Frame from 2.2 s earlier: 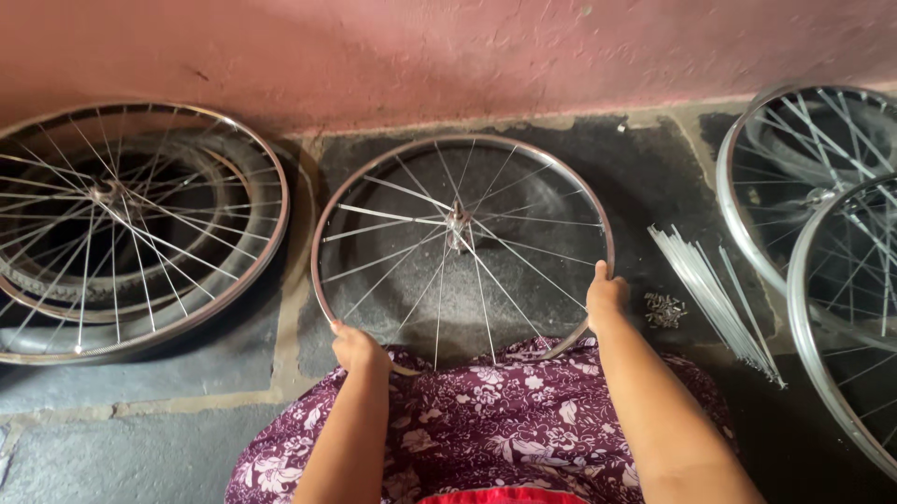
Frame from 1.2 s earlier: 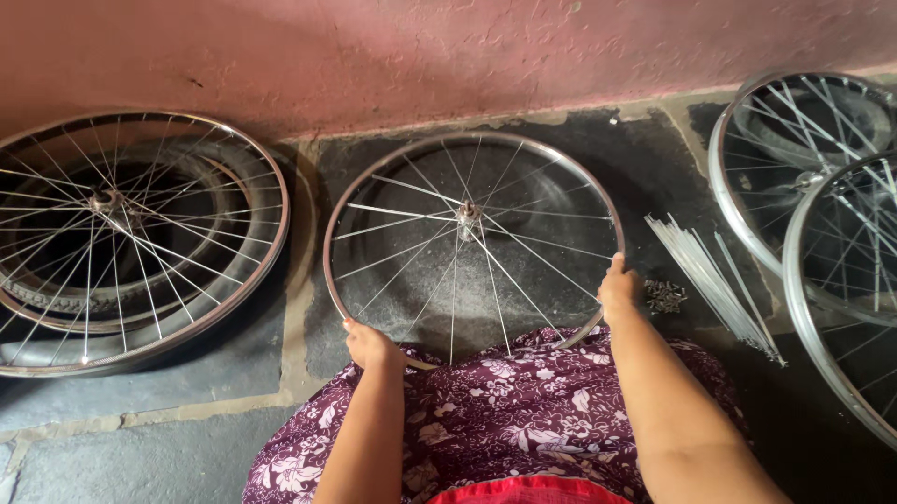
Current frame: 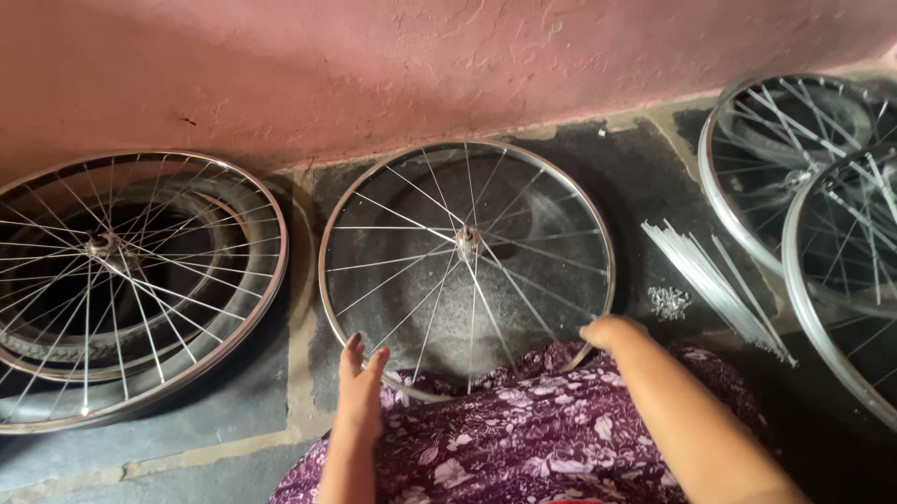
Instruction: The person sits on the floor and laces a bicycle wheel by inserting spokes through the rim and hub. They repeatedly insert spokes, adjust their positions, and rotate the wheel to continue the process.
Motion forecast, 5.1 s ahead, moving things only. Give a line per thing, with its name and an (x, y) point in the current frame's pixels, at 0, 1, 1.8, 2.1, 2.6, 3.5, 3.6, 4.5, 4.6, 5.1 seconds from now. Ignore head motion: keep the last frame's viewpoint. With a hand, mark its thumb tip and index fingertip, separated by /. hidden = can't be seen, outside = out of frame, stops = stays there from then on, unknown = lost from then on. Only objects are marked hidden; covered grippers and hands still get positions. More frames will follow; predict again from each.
partly laced silver bicycle wheel: (467, 259) (481, 268) (482, 267) (483, 266) (482, 261) (480, 262) (482, 262) (481, 263) (483, 262) (493, 263)
left hand: (377, 352)/(350, 335) (399, 379)/(360, 366) (404, 386)/(373, 372) (402, 389)/(363, 372) (395, 387)/(352, 361) (403, 386)/(375, 368) (404, 385)/(377, 369) (409, 387)/(387, 372) stops
right hand: (582, 331)/(594, 333) (461, 283)/(463, 223) (444, 259)/(487, 222) (439, 260)/(485, 220) (463, 258)/(499, 197) (451, 264)/(490, 214) (449, 259)/(496, 214) (459, 264)/(497, 215) (454, 260)/(499, 216) (469, 261)/(510, 204)

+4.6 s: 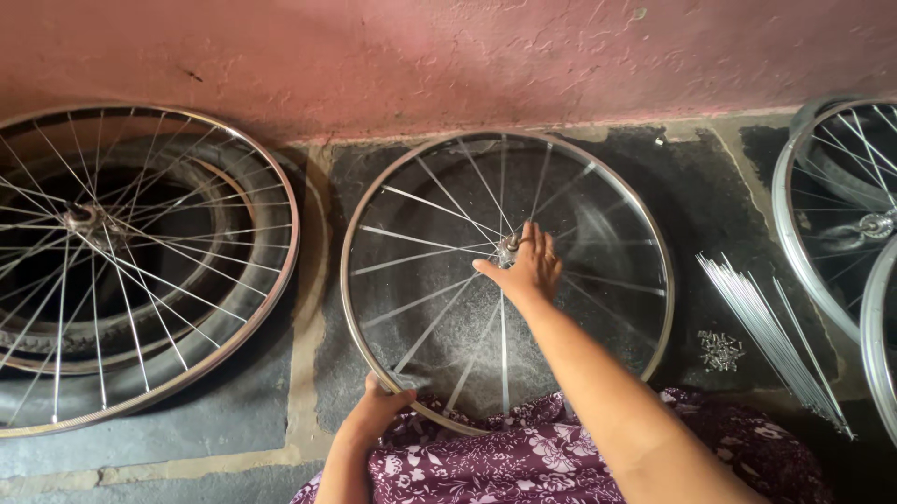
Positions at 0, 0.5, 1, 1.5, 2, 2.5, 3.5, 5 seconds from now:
left hand: (412, 394)/(390, 373) (410, 388)/(392, 367) (407, 395)/(383, 377) (404, 389)/(371, 360) (409, 382)/(379, 365) (406, 388)/(374, 365) (406, 389)/(378, 366) (413, 382)/(382, 362)
right hand: (478, 266)/(532, 223) (494, 269)/(546, 211) (477, 263)/(534, 227) (485, 263)/(546, 219) (490, 279)/(521, 216) (475, 254)/(540, 222) (481, 271)/(533, 217) (496, 272)/(550, 212)

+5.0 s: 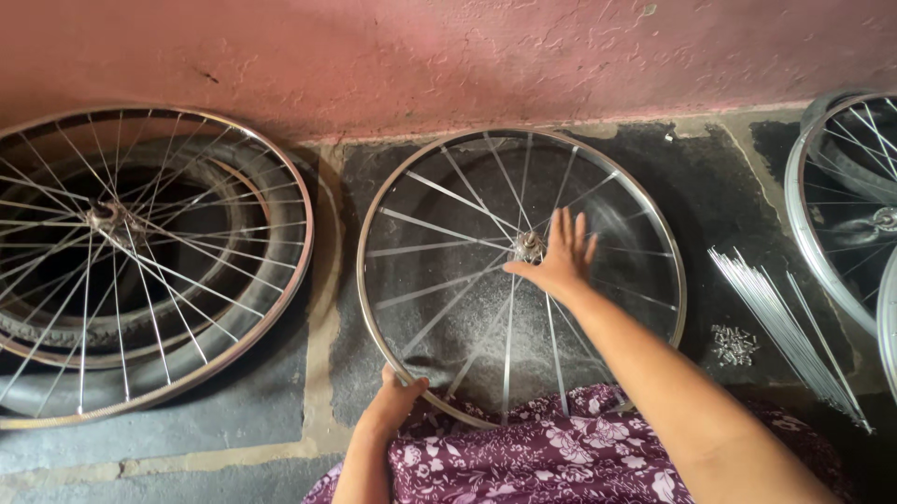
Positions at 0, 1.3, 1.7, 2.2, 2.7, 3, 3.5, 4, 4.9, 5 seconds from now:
partly laced silver bicycle wheel: (521, 266) (529, 263) (520, 261) (523, 259) (521, 257) (520, 256) (565, 251) (668, 231) (439, 240) (424, 232)
left hand: (425, 380)/(394, 361) (422, 382)/(393, 362) (426, 385)/(400, 363) (420, 366)/(399, 347) (418, 364)/(396, 339) (414, 363)/(398, 339) (407, 343)/(414, 336) (518, 408)/(539, 406) (325, 62)/(312, 66) (325, 33)/(296, 26)
right hand: (507, 270)/(561, 210) (508, 280)/(537, 205) (498, 279)/(539, 220) (588, 263)/(631, 232) (652, 293)/(665, 305) (661, 311)/(680, 306) (750, 235)/(747, 208) outside (493, 319)/(573, 209) (533, 305)/(548, 243)

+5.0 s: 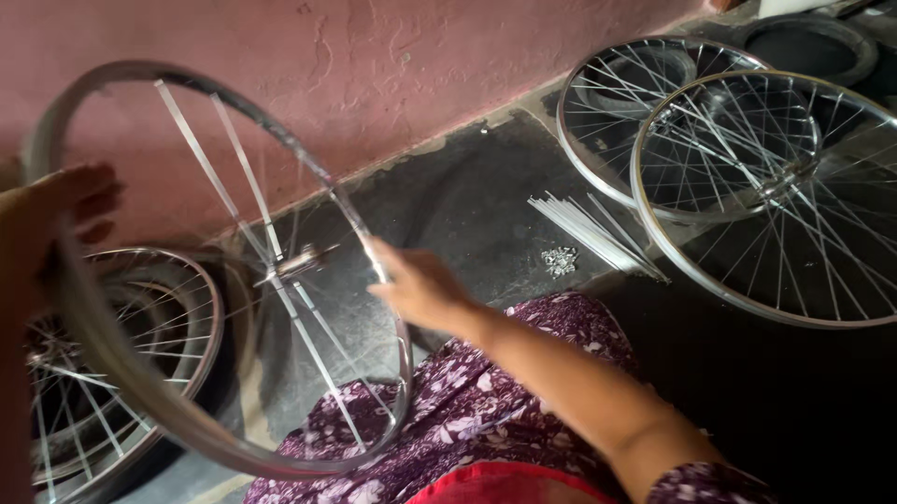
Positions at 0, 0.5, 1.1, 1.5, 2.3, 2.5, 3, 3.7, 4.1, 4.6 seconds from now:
partly laced silver bicycle wheel: (252, 266) (258, 263) (287, 248) (277, 259) (277, 267) (285, 284) (281, 290) stops
thin metal spoke: (619, 228) (619, 228) (611, 235) (575, 178) (381, 235) (370, 245) (380, 246) (196, 370) (232, 361) (240, 353)
left hand: (94, 167)/(92, 168) (110, 182)/(73, 139) (165, 157)/(122, 97) (139, 168)/(92, 121) (146, 212)/(103, 156) outside/(82, 246) (295, 313)/(304, 306) (74, 455)/(58, 454) (99, 433)/(114, 424) (115, 423)/(128, 414)
right hand: (380, 291)/(375, 241) (606, 265)/(642, 242) (617, 246)/(629, 245) (578, 205)/(573, 196) (362, 268)/(357, 266) (364, 274)/(361, 272) (364, 277)/(362, 275) (357, 286)/(355, 247) stops

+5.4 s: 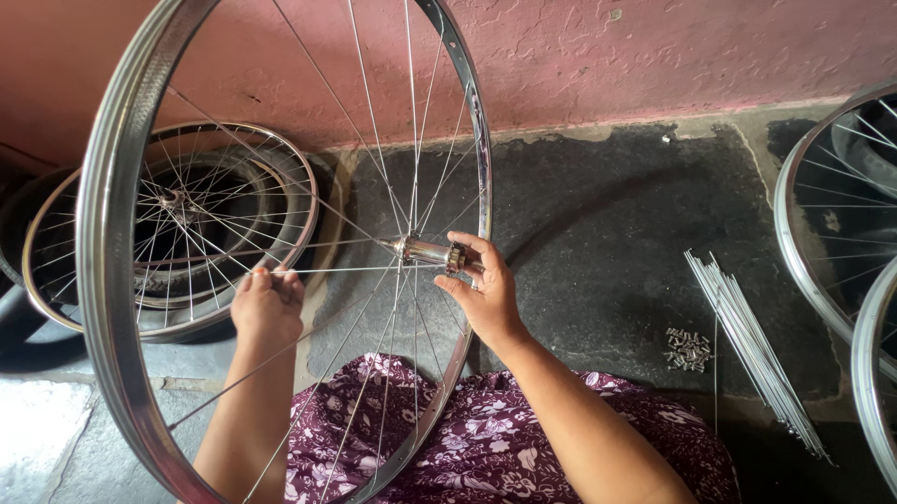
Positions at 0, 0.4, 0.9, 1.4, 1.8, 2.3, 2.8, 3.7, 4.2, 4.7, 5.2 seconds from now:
partly laced silver bicycle wheel: (355, 249) (353, 249) (354, 251) (354, 249) (355, 251) (353, 250) (354, 251) (359, 251) (392, 230) (387, 222) (380, 213)
thin metal spoke: (350, 269) (362, 267) (384, 263) (357, 269) (352, 269) (356, 268) (354, 267) (432, 269) (448, 241) (585, 220) hidden
left hand: (258, 271)/(266, 264) (270, 261)/(278, 255) (303, 243)/(311, 241) (263, 263)/(271, 259) (250, 261)/(261, 255) (260, 260)/(270, 255) (310, 261)/(311, 259) (123, 103)/(183, 120) (299, 15)/(307, 11) (286, 15)/(288, 4) (267, 14)/(258, 1)
right hand: (436, 283)/(452, 240) (436, 283)/(452, 239) (438, 285)/(453, 241) (438, 283)/(454, 239) (438, 284)/(454, 240) (438, 283)/(453, 240) (438, 284)/(454, 240) (441, 285)/(457, 240) (507, 243)/(502, 232) (658, 214)/(657, 205) (807, 262)/(823, 259)

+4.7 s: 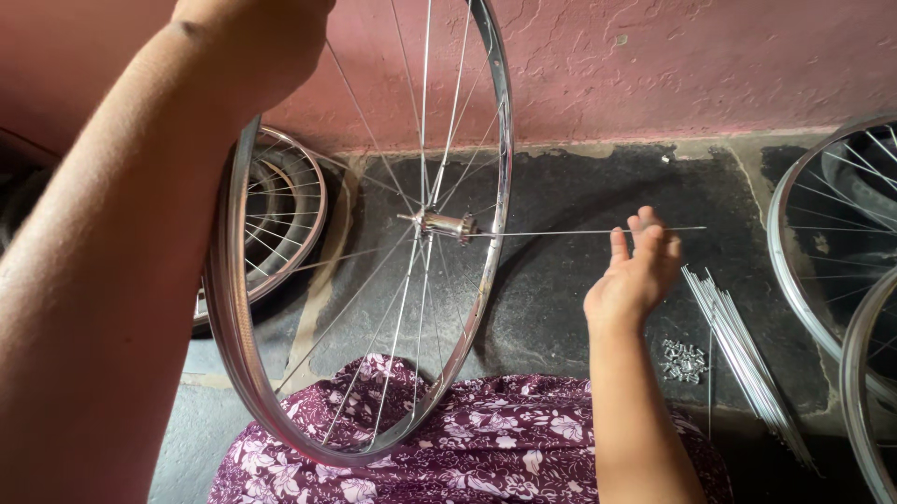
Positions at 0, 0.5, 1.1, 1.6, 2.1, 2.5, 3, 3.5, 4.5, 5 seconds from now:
partly laced silver bicycle wheel: (399, 224) (393, 215) (401, 216) (399, 216) (414, 207) (417, 207) (410, 207) (410, 206) (419, 226) (447, 226)
thin metal spoke: (709, 384) (709, 387) (709, 390) (681, 241) (615, 245) (586, 249) (578, 243) (568, 254) (468, 231) (508, 229)
left hand: (317, 23)/(319, 13) (300, 21)/(292, 8) (310, 22)/(286, 3) (325, 5)/outside outside outside/(321, 13) outside/(319, 3) outside/(313, 3) (294, 137)/(277, 26) (296, 287)/(229, 176)
right hand: (658, 228)/(657, 219) (798, 279)/(812, 277) (707, 381)/(734, 379) (680, 238)/(678, 220) (668, 247)/(635, 246) (625, 248)/(599, 249) (624, 245)/(601, 245) (601, 261)/(580, 244) (501, 261)/(487, 239) (524, 252)/(523, 230)

